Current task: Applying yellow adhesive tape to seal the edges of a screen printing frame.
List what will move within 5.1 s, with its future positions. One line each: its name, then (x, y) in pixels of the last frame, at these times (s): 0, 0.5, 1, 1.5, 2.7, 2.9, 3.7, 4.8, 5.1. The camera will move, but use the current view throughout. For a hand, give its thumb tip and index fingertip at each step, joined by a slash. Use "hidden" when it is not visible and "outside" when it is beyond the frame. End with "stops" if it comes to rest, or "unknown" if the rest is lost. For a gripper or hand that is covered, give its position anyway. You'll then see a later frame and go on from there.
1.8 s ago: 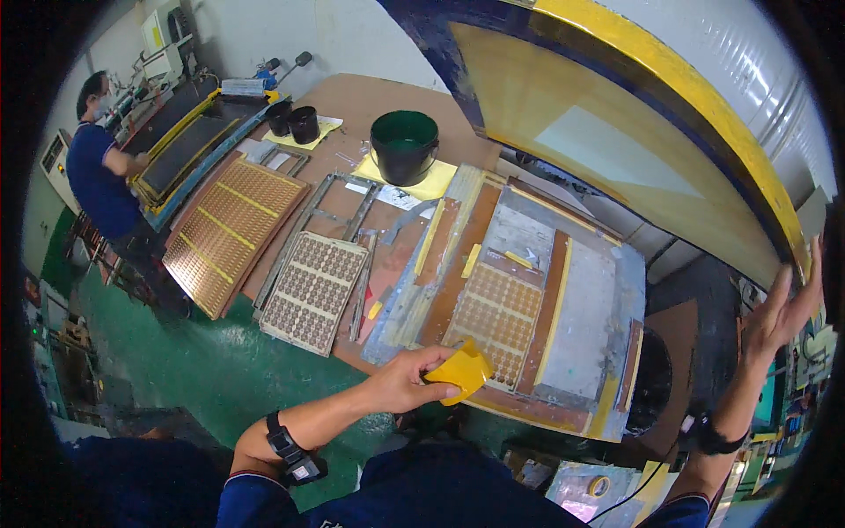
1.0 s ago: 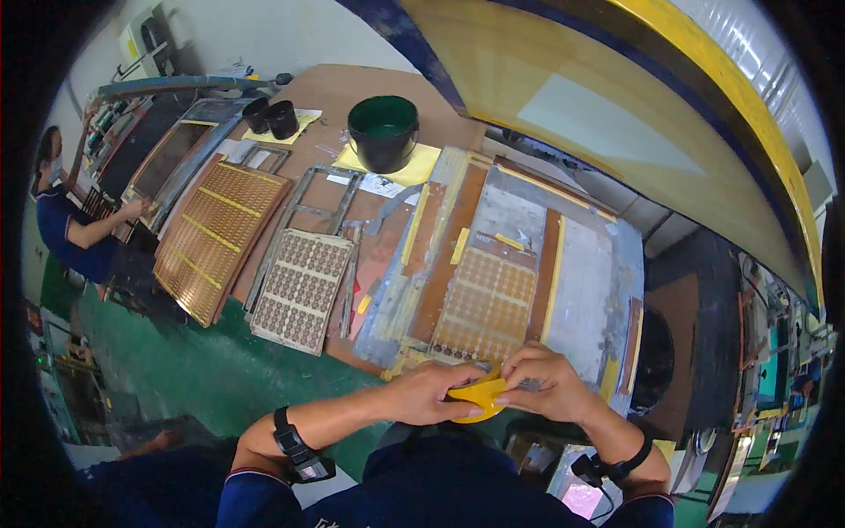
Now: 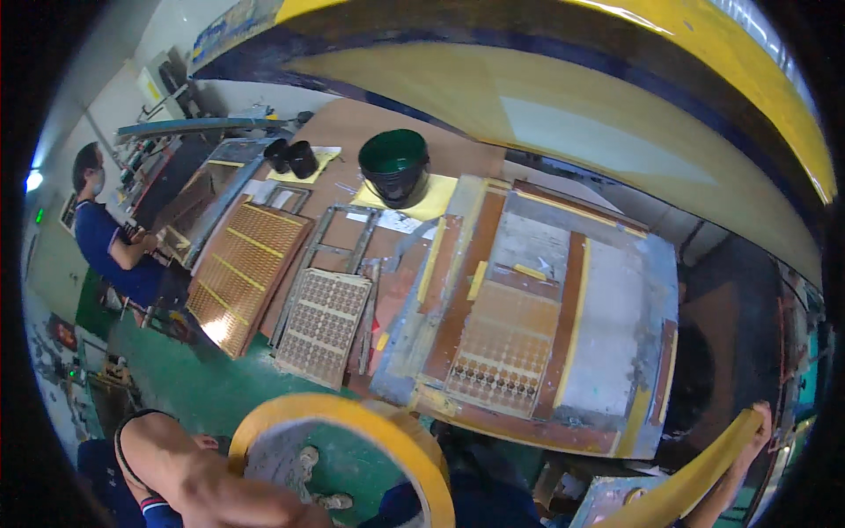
roll of yellow tape: (341, 473) (346, 249) (370, 246) stops
strip of yellow tape: (673, 494) (698, 464) (651, 456) (525, 300) (517, 288) (512, 287) (514, 287) stops
left hand: outside (363, 296)/(350, 285) (402, 281)/(398, 249) (442, 280)/(441, 275) (445, 281)/(452, 268) (446, 277)/(453, 266) (440, 273)/(447, 264) stops
right hand: (751, 422)/(756, 408) (752, 387)/(754, 374) (698, 388)/(704, 382) (638, 323)/(639, 317) (609, 322)/(608, 315) stops

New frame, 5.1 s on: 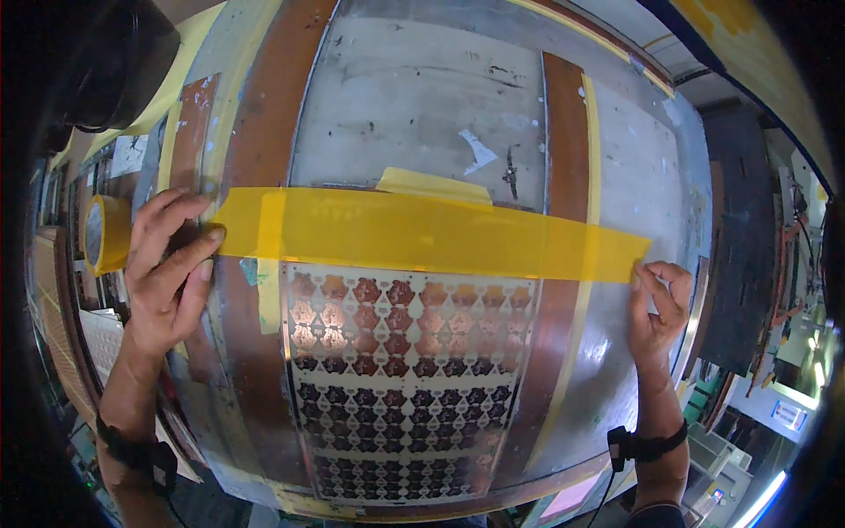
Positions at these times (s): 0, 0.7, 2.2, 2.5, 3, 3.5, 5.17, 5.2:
strip of yellow tape: (433, 235) (407, 231) (413, 233) (417, 233) (418, 236) (407, 233) (423, 235) (424, 235)
right hand: (638, 284)/(641, 269) (640, 285)/(640, 271) (646, 290)/(650, 275) (631, 295)/(632, 275) (628, 294)/(628, 276) (628, 293)/(629, 275) (630, 297)/(632, 284) (629, 297)/(631, 285)

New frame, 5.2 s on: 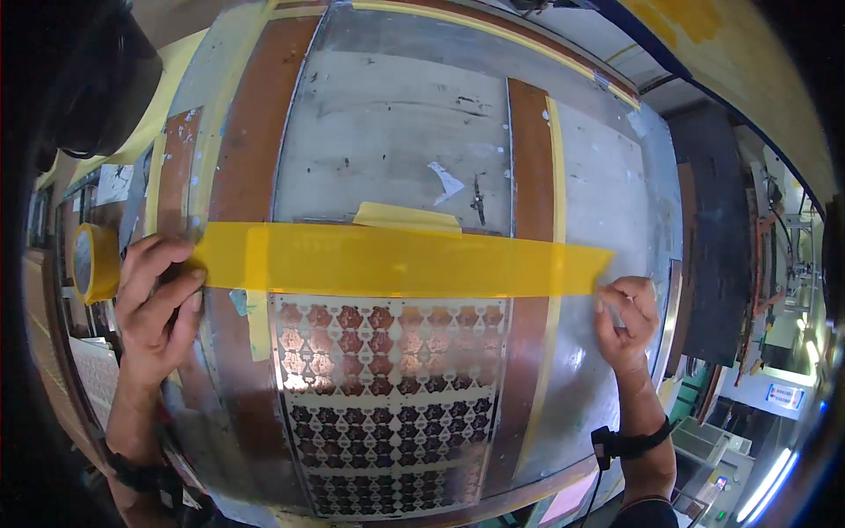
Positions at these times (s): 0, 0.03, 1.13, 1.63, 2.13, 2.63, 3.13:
strip of yellow tape: (400, 263) (402, 263) (359, 266) (380, 264) (410, 263) (338, 273) (333, 274)

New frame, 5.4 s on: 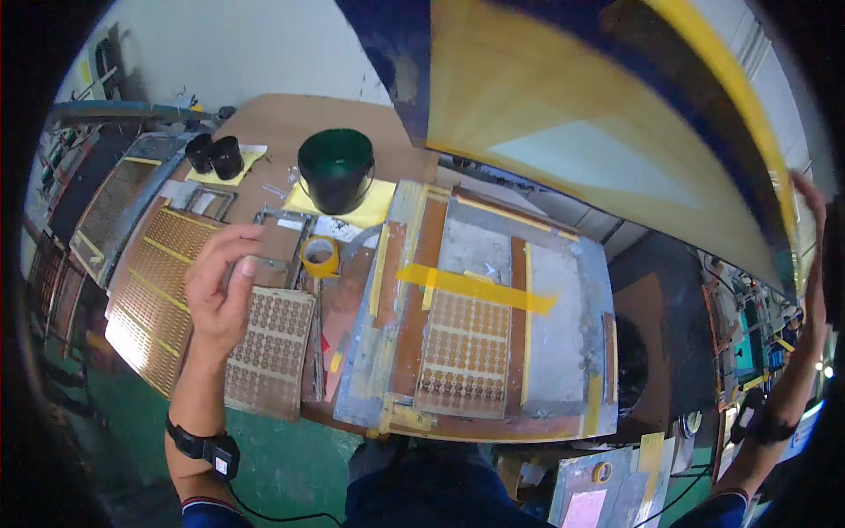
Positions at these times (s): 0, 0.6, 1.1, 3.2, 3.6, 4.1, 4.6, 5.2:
roll of yellow tape: (319, 256) (319, 256) (319, 256) (319, 256) (319, 256) (322, 254) (279, 264) (346, 358)
yellow screen printing frame: hidden (511, 305) (505, 293) (499, 284) (493, 288) (498, 296) (506, 296) (523, 237)
left hand: (254, 260)/(260, 248) (359, 322)/(365, 321) (397, 354)/(393, 328) (391, 361)/(389, 335) (387, 348)/(386, 323) (319, 274)/(332, 263) (279, 273)/(277, 265) (342, 355)/(340, 343)

